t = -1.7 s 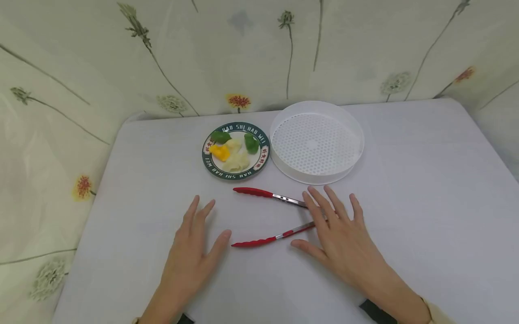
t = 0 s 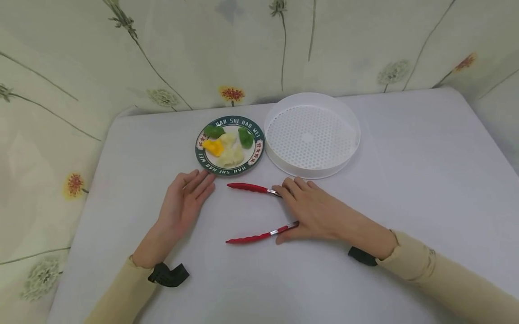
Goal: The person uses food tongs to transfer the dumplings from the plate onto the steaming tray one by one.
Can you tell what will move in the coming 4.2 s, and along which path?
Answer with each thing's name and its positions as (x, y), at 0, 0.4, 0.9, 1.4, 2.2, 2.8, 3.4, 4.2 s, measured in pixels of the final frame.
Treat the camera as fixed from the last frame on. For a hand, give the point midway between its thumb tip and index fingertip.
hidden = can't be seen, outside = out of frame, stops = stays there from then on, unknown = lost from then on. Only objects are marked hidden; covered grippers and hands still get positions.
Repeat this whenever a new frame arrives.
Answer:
red and steel food tongs: (274, 212) (273, 213) (276, 206) (279, 200) (285, 190) (279, 179) (268, 171) (265, 169)
right hand: (284, 213) (285, 215) (290, 208) (291, 205) (296, 195) (291, 188) (281, 179) (279, 178)

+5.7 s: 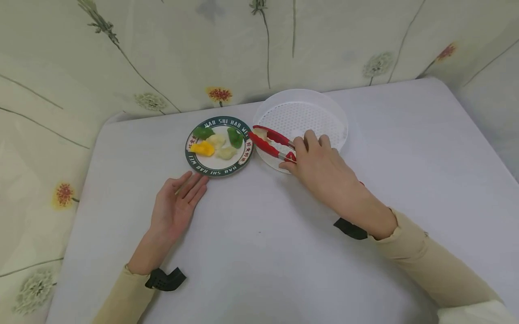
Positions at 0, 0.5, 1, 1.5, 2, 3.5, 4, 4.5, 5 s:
red and steel food tongs: (285, 151) (302, 146) (302, 148) (300, 146) (283, 152) (250, 165) stops
white dumpling: (261, 134) (278, 129) (279, 133) (275, 144) stops
right hand: (302, 160) (315, 155) (316, 158) (315, 158) (298, 162) (265, 172) stops

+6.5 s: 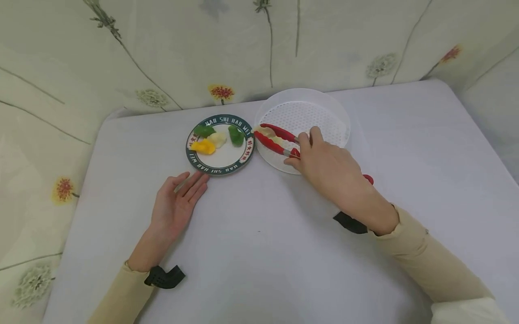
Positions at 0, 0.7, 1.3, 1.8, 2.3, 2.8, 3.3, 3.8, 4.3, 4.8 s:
red and steel food tongs: (294, 148) (303, 143) (315, 135) (311, 139) (300, 141) (262, 155) (251, 160) (242, 159) (230, 157) (226, 154)
white dumpling: (266, 132) (277, 127) (290, 119) (286, 126) stops
right hand: (308, 159) (317, 155) (327, 145) (325, 150) (315, 152) (277, 164) (265, 168) (255, 164) (243, 163) (240, 158)

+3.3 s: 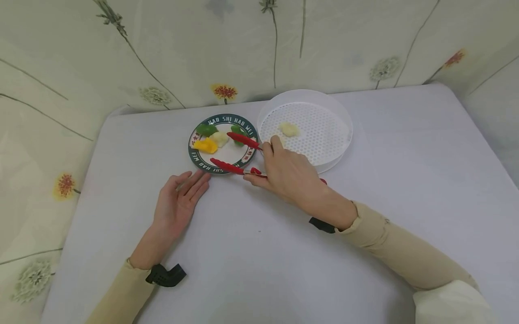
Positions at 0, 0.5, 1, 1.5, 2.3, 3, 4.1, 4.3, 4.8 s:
red and steel food tongs: (254, 159) (245, 159) (232, 156) (229, 154) (232, 154) (251, 142) (323, 124) (322, 127) (322, 128)
yellow dumpling: (206, 145) (206, 145) (206, 145) (206, 145) (206, 146) (224, 131) (293, 106) (295, 111) (297, 114)
right hand: (267, 168) (257, 164) (245, 162) (242, 158) (245, 157) (269, 151) (333, 134) (335, 137) (334, 140)

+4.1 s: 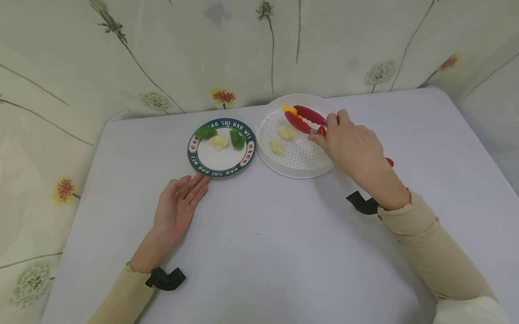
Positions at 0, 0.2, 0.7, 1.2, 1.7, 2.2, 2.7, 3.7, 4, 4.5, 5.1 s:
red and steel food tongs: (319, 127) (319, 130) (319, 132) (320, 131) (310, 133) (268, 150) (235, 161) (236, 147) (238, 146) (234, 148) (232, 154)
yellow dumpling: (289, 110) (292, 115) (294, 117) (295, 118) (297, 122) stops
right hand: (330, 137) (331, 140) (331, 143) (331, 140) (321, 143) (283, 159) (251, 165) (251, 153) (252, 151) (249, 153) (246, 157)

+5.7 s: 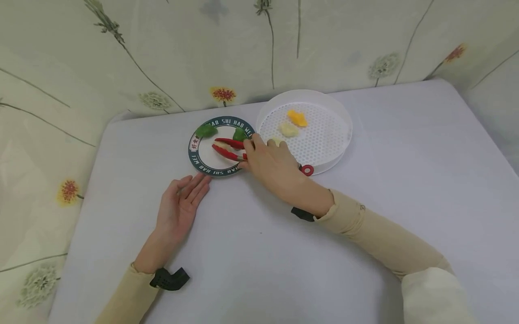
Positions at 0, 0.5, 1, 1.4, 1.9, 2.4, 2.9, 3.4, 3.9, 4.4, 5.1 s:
red and steel food tongs: (243, 152) (256, 151) (285, 146) (319, 144) (339, 150) (338, 149) (307, 148) (262, 153) (258, 146) (252, 145) (248, 149)
white dumpling: (225, 146) (234, 142) (257, 136) (292, 129) (314, 138) (316, 139) (313, 143) stops
green dumpling: (240, 135) (240, 135) (240, 135) (240, 135) (240, 135) (240, 135) (240, 135) (240, 135) (240, 135) (240, 140) (234, 144)
right hand: (257, 158) (269, 158) (298, 155) (331, 156) (351, 163) (350, 163) (321, 159) (278, 161) (272, 155) (268, 154) (264, 158)

